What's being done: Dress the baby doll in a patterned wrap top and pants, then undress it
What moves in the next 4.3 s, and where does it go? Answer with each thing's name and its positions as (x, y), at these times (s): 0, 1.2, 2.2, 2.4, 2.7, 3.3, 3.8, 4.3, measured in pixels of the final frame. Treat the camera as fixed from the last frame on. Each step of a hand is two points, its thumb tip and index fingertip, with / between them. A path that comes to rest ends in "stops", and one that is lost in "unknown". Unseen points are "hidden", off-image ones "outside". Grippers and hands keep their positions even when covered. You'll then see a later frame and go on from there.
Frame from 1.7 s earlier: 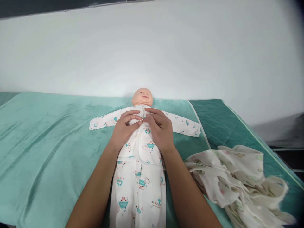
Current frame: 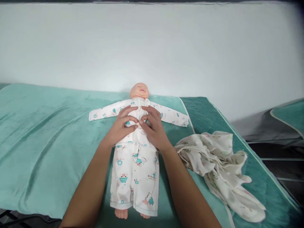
left hand: (137, 126)/(139, 126) (140, 125)/(138, 119) (110, 107)/(110, 105) (121, 109)/(124, 104) (117, 110)/(124, 102) (117, 110)/(126, 101) (117, 112)/(118, 102) (117, 112)/(123, 103)
right hand: (141, 122)/(141, 124) (159, 112)/(153, 110) (169, 116)/(171, 110) (155, 112)/(153, 106) (157, 106)/(151, 104) (154, 111)/(145, 101) (158, 116)/(155, 108) (158, 115)/(155, 109)

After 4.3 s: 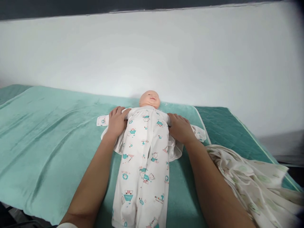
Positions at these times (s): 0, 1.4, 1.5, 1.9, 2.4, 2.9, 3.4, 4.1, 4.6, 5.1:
baby doll: (146, 134) (146, 134) (146, 134) (146, 134) (148, 135) (156, 135) (155, 137) (149, 133) stops
white baby top with teal print: (147, 132) (148, 133) (148, 132) (147, 133) (146, 133) (130, 136) (129, 135) (147, 135) (148, 134) (170, 138)
left hand: (125, 119)/(131, 109) (125, 118)/(126, 112) (125, 118)/(126, 111) (123, 119)/(127, 111) (119, 116)/(118, 106) (113, 116)/(118, 111) (111, 115)/(107, 105) (122, 117)/(122, 110) (122, 118)/(120, 110) (161, 119)/(165, 118)
right hand: (169, 125)/(166, 118) (169, 125)/(165, 114) (171, 125)/(164, 114) (139, 113)/(134, 111) (124, 116)/(125, 116) (134, 111)/(134, 110) (130, 111)/(130, 108) (165, 115)/(162, 111) (177, 122)/(174, 116) (176, 119)/(175, 116)

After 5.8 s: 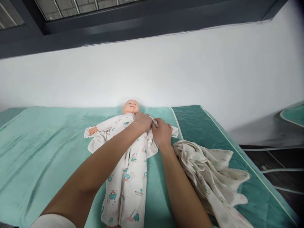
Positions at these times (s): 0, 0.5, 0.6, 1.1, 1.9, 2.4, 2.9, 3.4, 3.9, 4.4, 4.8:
baby doll: (129, 137) (127, 137) (127, 136) (124, 135) (116, 136) (120, 137) stops
white baby top with teal print: (151, 139) (151, 139) (152, 139) (150, 137) (146, 138) (144, 141) stops
white baby pants with teal print: (126, 171) (126, 171) (126, 171) (126, 171) (126, 171) (126, 171) (117, 167) (116, 172) (115, 177) stops
left hand: (149, 126)/(148, 124) (148, 128)/(150, 128) (148, 128)/(150, 127) (140, 125)/(145, 123) (131, 122)/(137, 120) (138, 124)/(141, 120) (109, 126)/(110, 122) (116, 131)/(113, 131) (118, 134)/(115, 135) (119, 136)/(115, 135) (115, 134)/(112, 134)
right hand: (155, 124)/(154, 121) (155, 125)/(154, 122) (155, 125)/(154, 121) (159, 124)/(157, 119) (162, 123)/(162, 118) (149, 123)/(144, 116) (129, 131)/(128, 123) (121, 140)/(123, 124) (118, 142)/(122, 134) (121, 141)/(129, 143) (131, 144)/(143, 153)

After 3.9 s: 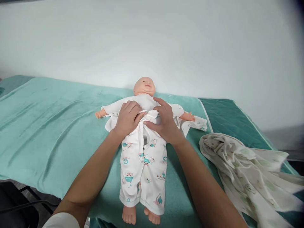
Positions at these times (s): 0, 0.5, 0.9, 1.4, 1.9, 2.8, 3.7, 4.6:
white baby pants with teal print: (143, 159) (144, 161) (143, 159) (142, 161) (142, 164) (144, 160) (142, 171) (140, 184)
left hand: (145, 113)/(141, 115) (146, 116)/(138, 115) (139, 114)/(134, 114) (129, 120)/(128, 120) (128, 132)/(125, 132) (133, 145)/(130, 142) (133, 165)/(130, 160) (136, 199)/(132, 179)
right hand: (145, 122)/(151, 114) (152, 120)/(159, 125) (164, 126)/(174, 138) (157, 142)/(162, 138) (156, 132)/(167, 141) (161, 130)/(162, 130) (155, 159)/(158, 156) (143, 201)/(153, 179)

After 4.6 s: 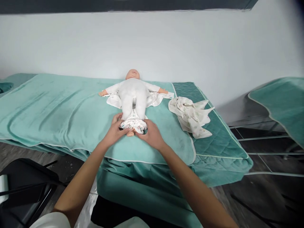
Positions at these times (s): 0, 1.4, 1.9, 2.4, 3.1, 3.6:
white baby pants with teal print: (133, 125) (140, 125) (141, 129) (143, 123) (149, 91) (112, 120)
left hand: (131, 129)/(128, 123) (118, 115)/(118, 104) (137, 102)/(120, 90) (127, 85)/(109, 92) (142, 118)/(138, 102) (111, 105)/(106, 103)
right hand: (135, 132)/(140, 122) (161, 83)/(174, 84) (160, 93)/(181, 90) (174, 105)/(185, 106) (165, 48)/(166, 51) (133, 121)/(132, 121)

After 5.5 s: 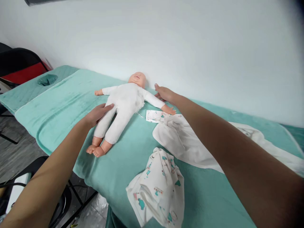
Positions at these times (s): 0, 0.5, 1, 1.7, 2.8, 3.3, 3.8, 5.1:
white baby top with teal print: (192, 142) (208, 146) hidden outside hidden (21, 211) outside outside
white baby pants with teal print: (158, 189) (158, 190) outside outside hidden (22, 207) outside outside
left hand: (115, 104)/(115, 108) (171, 181)/(163, 172) (274, 220)/(284, 216) outside unknown
right hand: (154, 85)/(154, 93) (205, 127)/(207, 127) unknown

